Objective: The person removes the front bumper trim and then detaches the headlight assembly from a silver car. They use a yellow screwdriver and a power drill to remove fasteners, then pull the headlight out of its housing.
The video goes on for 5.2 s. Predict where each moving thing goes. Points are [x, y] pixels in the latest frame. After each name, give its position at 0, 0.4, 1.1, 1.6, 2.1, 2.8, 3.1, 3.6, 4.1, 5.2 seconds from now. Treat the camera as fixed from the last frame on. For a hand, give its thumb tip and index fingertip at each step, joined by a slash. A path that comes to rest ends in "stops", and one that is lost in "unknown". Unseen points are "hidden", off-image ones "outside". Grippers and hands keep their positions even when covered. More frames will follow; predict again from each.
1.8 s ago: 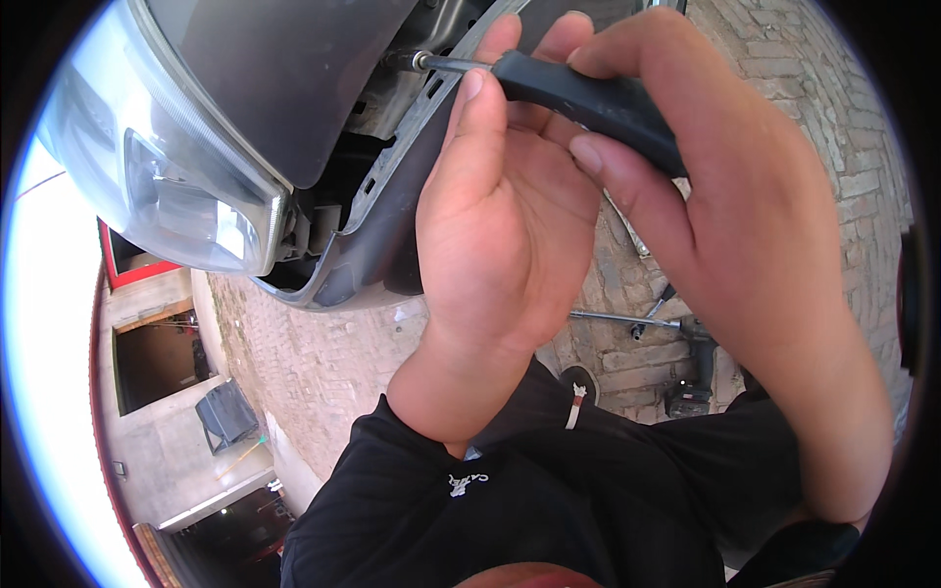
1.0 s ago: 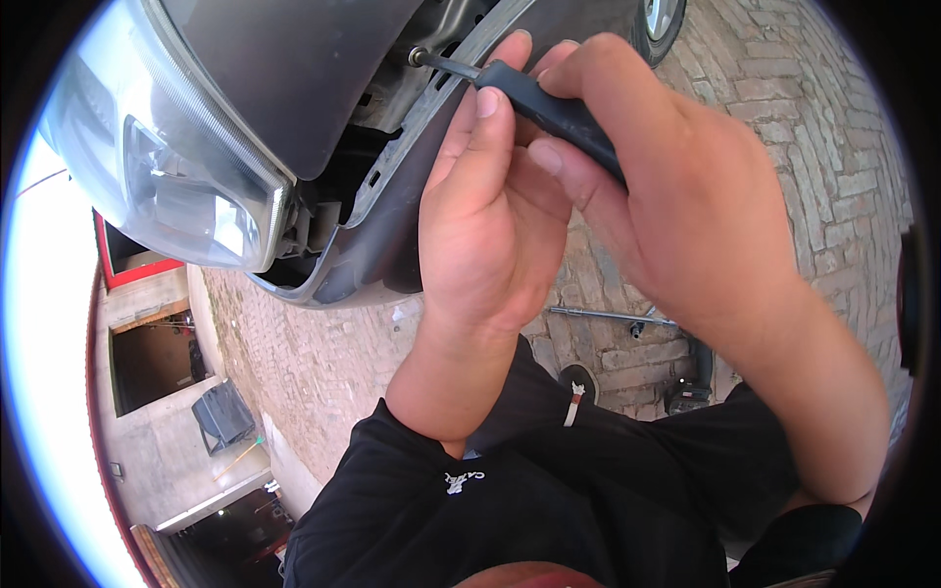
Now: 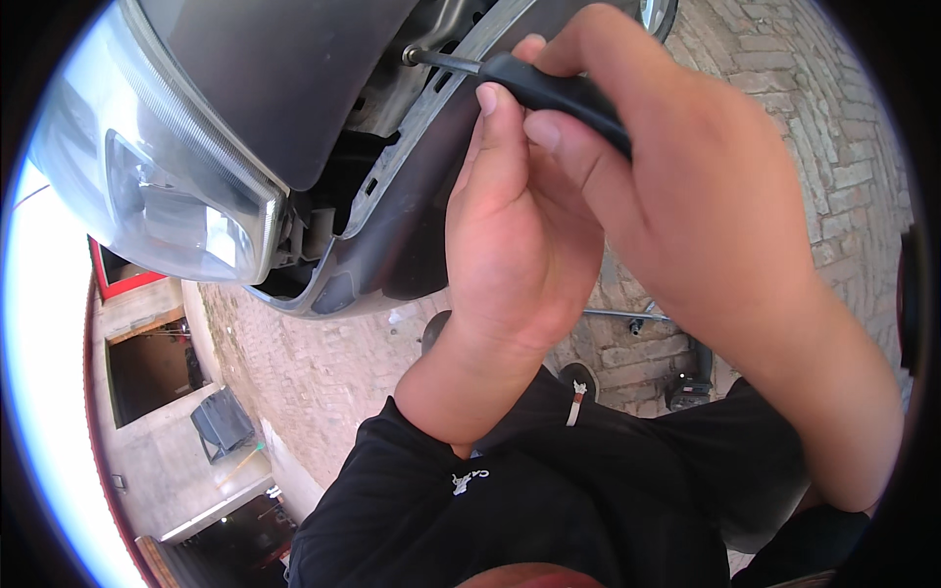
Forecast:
black-handled socket driver: [529, 85] [519, 68] [525, 81] [515, 75] [528, 59] [502, 66] [494, 62] [577, 19] [590, 0] [589, 10]
small metal bolt: [412, 56] [412, 55] [404, 60] [406, 59] [408, 57] [399, 63] [403, 60] [438, 20] outside outside
left hand: [473, 99]/[546, 56] [467, 85]/[540, 48] [443, 73]/[533, 13] [450, 86]/[541, 52] [468, 82]/[540, 91] [471, 82]/[532, 54] [469, 69]/[540, 34] [533, 38]/[640, 23] [521, 14]/outside outside
right hand: [554, 94]/[570, 66] [562, 85]/[555, 136] [569, 78]/[575, 138] [526, 96]/[567, 145] [557, 3]/[583, 111] [507, 86]/[558, 155] [508, 48]/[572, 128] [678, 34]/[678, 82] [641, 32]/[656, 18] [650, 70]/[662, 30]

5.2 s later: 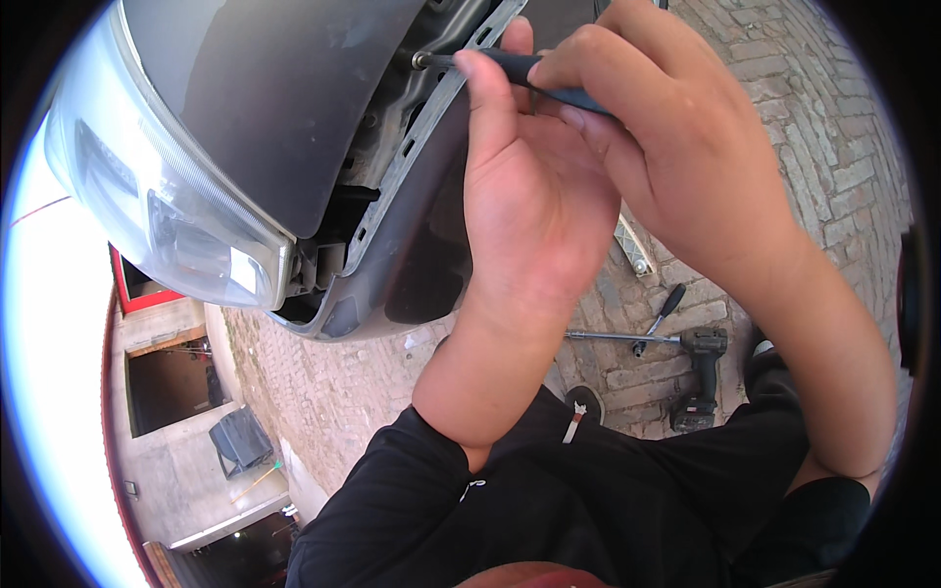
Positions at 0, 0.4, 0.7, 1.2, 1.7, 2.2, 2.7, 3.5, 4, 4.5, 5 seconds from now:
black-handled socket driver: [518, 69] [541, 78] [530, 85] [532, 78] [518, 76] [531, 81] [526, 82] [524, 101] [532, 86] [511, 89] [546, 114]
left hand: [466, 63]/[530, 40] [466, 67]/[540, 43] [457, 70]/[530, 45] [455, 85]/[536, 50] [453, 86]/[538, 52] [446, 71]/[533, 49] [458, 92]/[535, 48] [473, 98]/[522, 73] [466, 92]/[531, 66] [459, 87]/[531, 54] [500, 96]/[526, 67]
right hand: [568, 120]/[582, 75] [554, 91]/[568, 43] [584, 123]/[556, 69] [586, 129]/[574, 60] [579, 140]/[572, 74] [571, 137]/[554, 74] [565, 123]/[548, 88] [553, 163]/[551, 96] [570, 145]/[566, 84] [545, 145]/[537, 89] [453, 71]/[487, 45]

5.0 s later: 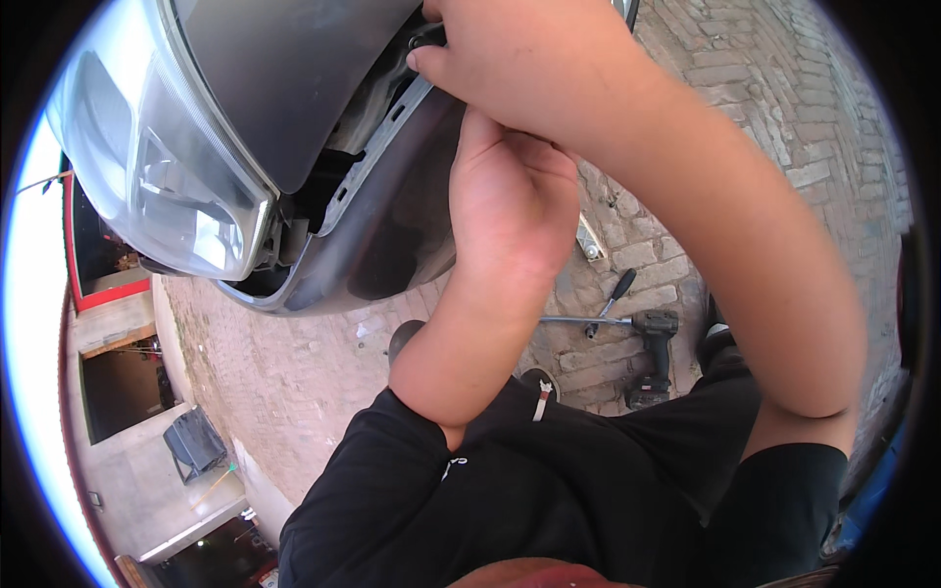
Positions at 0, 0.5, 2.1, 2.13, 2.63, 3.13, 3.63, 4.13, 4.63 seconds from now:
black-handled socket driver: [527, 98] [496, 131] [604, 312] [601, 315] [592, 327] [573, 306] [567, 299] [337, 374] [434, 406]
left hand: [486, 74]/[509, 53] [487, 76]/[516, 51] [601, 327]/[597, 315] [595, 333]/[592, 320] [582, 355]/[582, 351] [563, 325]/[567, 315] [572, 324]/[571, 313] [378, 383]/[379, 373] [456, 392]/[455, 392]
right hand: [451, 48]/[480, 30] [455, 49]/[470, 51] [660, 243]/[665, 248] [665, 248]/[670, 253] [625, 320]/[629, 315] [591, 356]/[596, 356] [573, 311]/[581, 321] [562, 304]/[568, 298] [321, 174]/[315, 146]

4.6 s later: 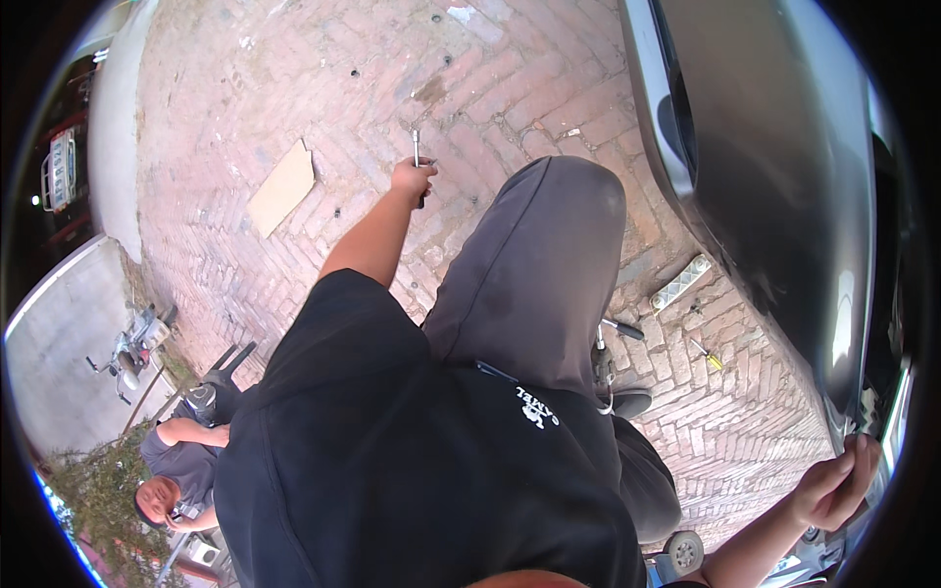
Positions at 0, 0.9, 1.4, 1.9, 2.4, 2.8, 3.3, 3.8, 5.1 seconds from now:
black-handled socket driver: [418, 166] [660, 333] [636, 367] [652, 396] [652, 396] [652, 396] [652, 396] [652, 396] hidden
left hand: [436, 169]/[432, 163] [595, 304]/[606, 294] [718, 415]/[747, 414] unknown
right hand: [856, 459]/[872, 437] [680, 418]/[697, 386] [619, 367]/[619, 369] [655, 336]/[661, 325] [649, 332]/[650, 324] [640, 334]/[643, 326] [632, 324]/[634, 316] unknown

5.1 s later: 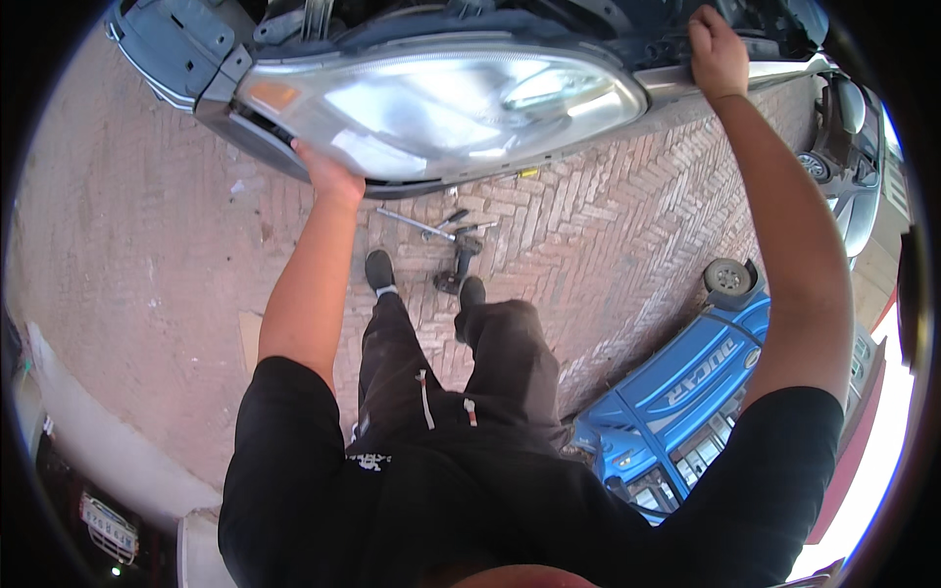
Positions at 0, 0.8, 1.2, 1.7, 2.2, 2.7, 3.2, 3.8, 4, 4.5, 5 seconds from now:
car headlight assembly: [441, 109] [444, 124] [421, 68] [421, 68] [423, 102] [441, 140] [441, 143] [445, 145] [444, 145] [438, 149] [440, 154]
left hand: [293, 138]/[326, 110] [303, 152]/[336, 139] [255, 61]/[253, 43] [241, 73]/[242, 66] [269, 152]/[280, 158] [294, 140]/[326, 137] [300, 147]/[332, 136] [300, 150]/[334, 142] [296, 155]/[332, 143] stops
right hand: [693, 17]/[693, 17] [683, 37]/[681, 35] [687, 36]/[681, 34] [402, 161]/[401, 130] [464, 16]/[490, 19] [469, 43]/[492, 48] [466, 55]/[485, 44] stops

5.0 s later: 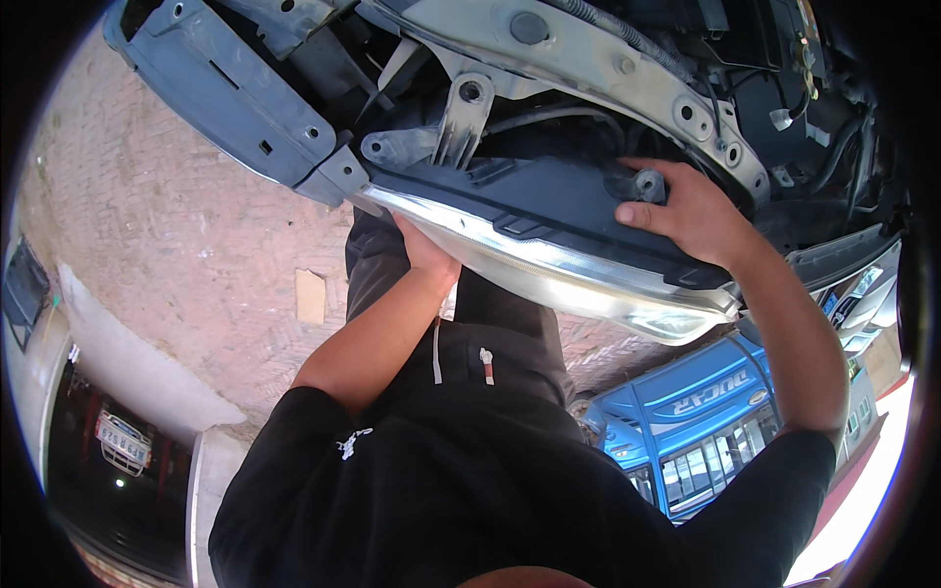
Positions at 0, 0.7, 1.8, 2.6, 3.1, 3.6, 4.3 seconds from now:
left hand: [390, 204]/[431, 180] [399, 206]/[439, 190] [398, 215]/[433, 202] [403, 213]/[444, 200] [398, 213]/[437, 198] [399, 254]/[405, 244] [324, 196]/[357, 135]
right hand: [611, 217]/[626, 167] [609, 222]/[629, 169] [611, 227]/[627, 166] [613, 221]/[631, 167] [618, 211]/[636, 170] [606, 224]/[625, 172] [599, 202]/[642, 165]

